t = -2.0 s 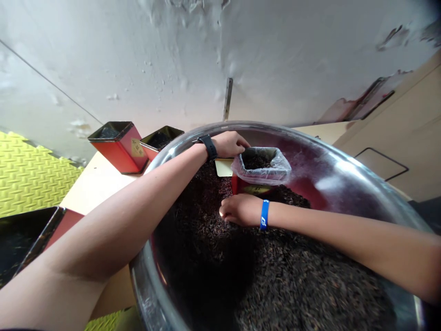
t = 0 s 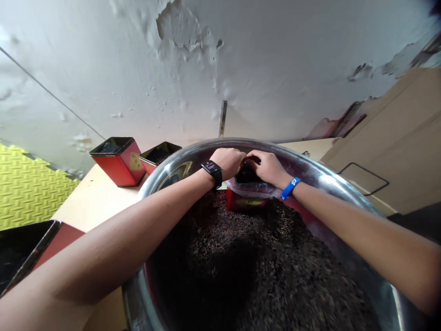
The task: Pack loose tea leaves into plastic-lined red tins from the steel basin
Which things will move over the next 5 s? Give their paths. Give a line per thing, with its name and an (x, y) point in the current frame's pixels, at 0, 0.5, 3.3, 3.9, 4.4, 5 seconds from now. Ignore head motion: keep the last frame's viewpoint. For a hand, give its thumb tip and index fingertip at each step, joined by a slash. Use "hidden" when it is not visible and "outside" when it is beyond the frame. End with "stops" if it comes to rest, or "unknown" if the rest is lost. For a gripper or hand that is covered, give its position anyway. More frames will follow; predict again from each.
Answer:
right hand: (249, 161)/(244, 160) (248, 159)/(245, 160) (168, 261)/(175, 243) (238, 279)/(230, 272) (244, 278)/(215, 239) outside/(223, 314)

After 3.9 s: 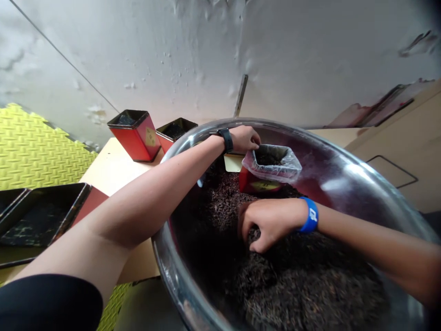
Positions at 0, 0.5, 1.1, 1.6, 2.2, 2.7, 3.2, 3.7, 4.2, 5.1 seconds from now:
left hand: (257, 148)/(260, 146) (257, 148)/(260, 146) (257, 149)/(260, 147) (262, 155)/(268, 152) (261, 150)/(266, 150) (256, 147)/(264, 146) (265, 152)/(267, 152) (258, 148)/(264, 148) stops
right hand: (255, 251)/(245, 245) (260, 251)/(232, 215) (261, 301)/(238, 277) (275, 156)/(275, 150) (266, 157)/(258, 155) (249, 246)/(242, 219) (263, 182)/(254, 174) (293, 151)/(280, 159) (288, 154)/(273, 159) (256, 260)/(244, 235)

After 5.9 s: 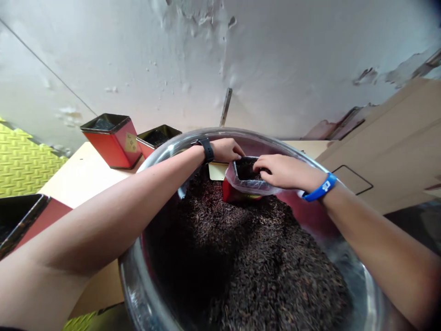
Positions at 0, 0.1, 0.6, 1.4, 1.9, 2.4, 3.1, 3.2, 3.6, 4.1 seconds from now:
clear plastic liner bag: (249, 177) (249, 177) (249, 177) (249, 177) (249, 177) (249, 177) (253, 175) (254, 174) (256, 172) (256, 169)
left hand: (239, 159)/(246, 159) (239, 158)/(246, 158) (238, 159)/(245, 158) (239, 158)/(243, 160) (243, 159)/(238, 164) (243, 158)/(235, 165) (245, 155)/(240, 167) (243, 154)/(239, 166) (241, 149)/(238, 167) (244, 153)/(235, 162)
right hand: (262, 169)/(257, 173) (260, 168)/(252, 171) (227, 294)/(203, 238) (249, 160)/(251, 158) (265, 148)/(267, 157) (217, 278)/(200, 227) (230, 180)/(228, 175) (240, 161)/(236, 156) (276, 161)/(255, 168) (269, 149)/(266, 157)

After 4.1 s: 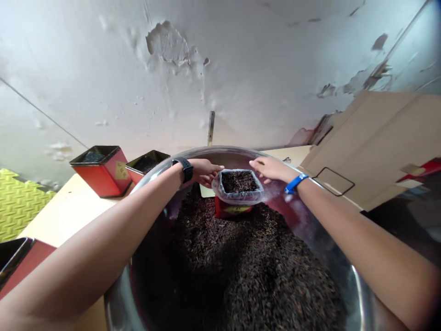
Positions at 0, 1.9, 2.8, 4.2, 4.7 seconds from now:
red tea tin: (236, 196) (236, 196) (236, 196) (236, 196) (226, 202)
clear plastic liner bag: (239, 184) (237, 167) (235, 165) (236, 172) (235, 177)
left hand: (227, 170)/(220, 179) (243, 164)/(246, 169) (243, 164)/(241, 161) (242, 194)/(239, 179) (238, 184)/(230, 181)
right hand: (249, 164)/(249, 171) (266, 138)/(256, 134) unknown

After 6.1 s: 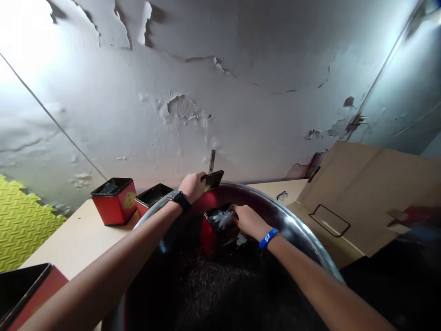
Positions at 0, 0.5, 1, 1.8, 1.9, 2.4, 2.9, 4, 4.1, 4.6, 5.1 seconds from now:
red tea tin: (220, 232) (225, 230) (230, 232) (230, 231) (230, 232) (227, 232) (224, 229) (227, 230) stops
black tin lid with gold underside: (213, 180) (233, 215) (236, 215) (236, 218) (237, 219) (232, 218) (227, 214) (228, 210) (229, 211) (232, 210) (232, 214)
left hand: (206, 183)/(209, 181) (226, 231)/(230, 215) (234, 230)/(224, 202) (240, 236)/(233, 207) (243, 239)/(236, 208) (233, 232)/(228, 204) (219, 206)/(219, 207) (229, 197)/(224, 206) (230, 197)/(224, 206) (234, 198)/(229, 203) (232, 199)/(227, 202)
right hand: (234, 216)/(229, 213) (238, 201)/(233, 201) (238, 208)/(226, 206) (234, 205)/(226, 201) (234, 206)/(227, 201) (233, 210)/(226, 201) (230, 207)/(225, 200) (234, 202)/(233, 203) (234, 200)/(234, 204) (232, 203)/(234, 202) (230, 202)/(231, 200)

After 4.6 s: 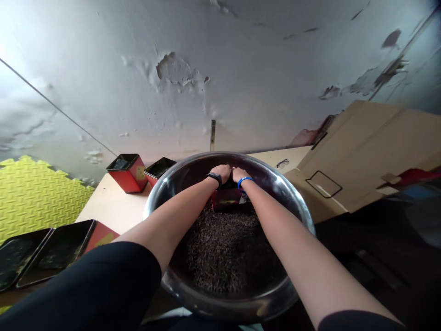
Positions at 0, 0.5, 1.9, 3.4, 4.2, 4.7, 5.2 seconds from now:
red tea tin: (227, 194) (227, 196) (340, 175) hidden hidden hidden hidden
black tin lid with gold underside: (229, 180) (229, 182) (347, 162) hidden hidden hidden hidden
red tea tin: (69, 248) (69, 248) (69, 248) (69, 248) (69, 257) (157, 208) (218, 174)
left hand: (232, 169)/(229, 174) (230, 170)/(227, 173) (337, 148)/(337, 154) (288, 175)/(293, 174) (32, 311)/(33, 298) unknown
right hand: (231, 173)/(233, 172) (229, 173)/(231, 171) (378, 165)/(381, 155) (285, 156)/(276, 154) (108, 226)/(99, 244) unknown

